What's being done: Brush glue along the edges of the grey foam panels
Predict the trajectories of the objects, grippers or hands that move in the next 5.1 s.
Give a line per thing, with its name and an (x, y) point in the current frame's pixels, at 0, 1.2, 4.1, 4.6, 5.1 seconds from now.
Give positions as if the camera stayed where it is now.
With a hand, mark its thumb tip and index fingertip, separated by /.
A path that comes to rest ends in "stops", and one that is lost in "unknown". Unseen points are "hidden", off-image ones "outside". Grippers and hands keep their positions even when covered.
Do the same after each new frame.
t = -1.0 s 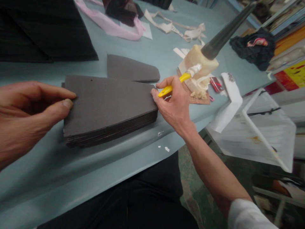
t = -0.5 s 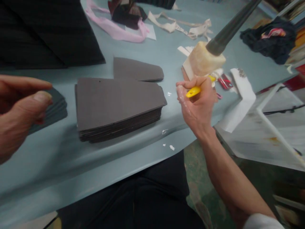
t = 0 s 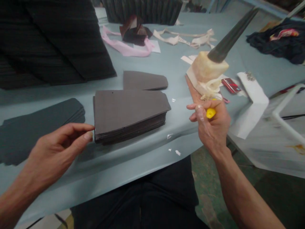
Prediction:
yellow-handled glue brush: (211, 110) (205, 97) (177, 123) (176, 122) (179, 128)
left hand: (91, 136)/(91, 131) (74, 123)/(82, 111) (156, 91)/(140, 96) unknown
right hand: (195, 105)/(198, 110) (226, 92)/(202, 95) (158, 130)/(160, 131) (153, 130)/(156, 126) (150, 138)/(154, 139)

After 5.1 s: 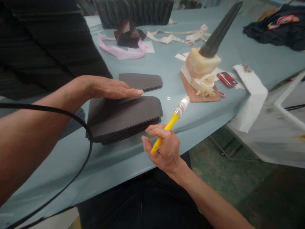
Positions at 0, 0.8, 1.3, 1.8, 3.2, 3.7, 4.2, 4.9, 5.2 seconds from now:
yellow-handled glue brush: (171, 124) (156, 121) (193, 129) (215, 132) (191, 108) (186, 107) (185, 107) (180, 102) (178, 103)
left hand: (143, 93)/(130, 98) (141, 95)/(132, 102) (97, 84)/(102, 84) (44, 130)/(42, 123) unknown
right hand: (144, 136)/(147, 135) (134, 133)/(134, 133) (159, 142)/(163, 145) (182, 138)/(183, 141) (168, 117)/(173, 110) (167, 115)/(173, 111) (165, 115)/(170, 109) (158, 113)/(165, 103) (159, 112)/(163, 104)

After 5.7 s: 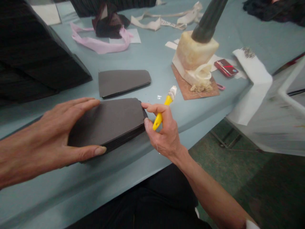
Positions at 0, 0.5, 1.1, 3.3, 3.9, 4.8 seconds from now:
yellow-handled glue brush: (165, 108) (165, 103) (159, 86) (127, 103) (123, 104) (183, 81)
grey foam panel: (100, 125) (100, 125) (95, 125) outside (17, 196) (48, 184)
left hand: (102, 148)/(100, 105) (103, 144)/(99, 106) (111, 145)/(105, 110) outside outside unknown
right hand: (146, 121)/(146, 111) (143, 118)/(148, 104) (119, 109)/(130, 87) (115, 126)/(113, 121) (112, 126)/(112, 120) (155, 95)/(160, 93)

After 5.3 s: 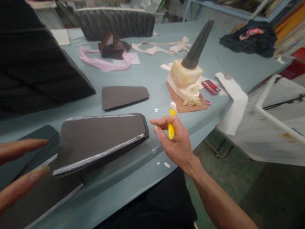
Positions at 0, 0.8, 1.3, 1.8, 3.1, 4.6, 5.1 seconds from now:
yellow-handled glue brush: (172, 120) (175, 126) (167, 131) (164, 132) (152, 139) (158, 137) (157, 147)
right hand: (154, 128)/(156, 125) (157, 135)/(159, 133) (142, 149)/(145, 146) (138, 150)/(141, 146) (126, 162)/(124, 155) (131, 155)/(128, 148) (122, 165)/(121, 160)

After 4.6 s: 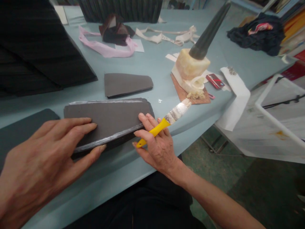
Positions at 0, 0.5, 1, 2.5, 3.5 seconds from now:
yellow-handled glue brush: (163, 125) (161, 134) (169, 131) (138, 87) (175, 106)
right hand: (135, 141)/(133, 134) (127, 150)/(126, 144) (134, 145)/(135, 139) (115, 105)/(117, 95) (158, 110)/(163, 109)

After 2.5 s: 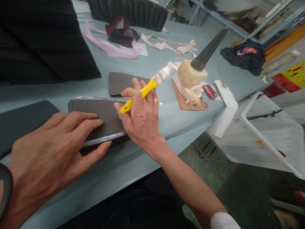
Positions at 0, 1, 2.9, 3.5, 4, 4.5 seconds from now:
yellow-handled glue brush: (147, 88) (178, 110) (183, 111) (148, 104) (150, 105) (173, 110)
right hand: (123, 103)/(126, 94) (163, 112)/(167, 112) (163, 113)/(169, 111) (141, 123)/(131, 123) (139, 120)/(133, 120) (144, 123)/(149, 116)

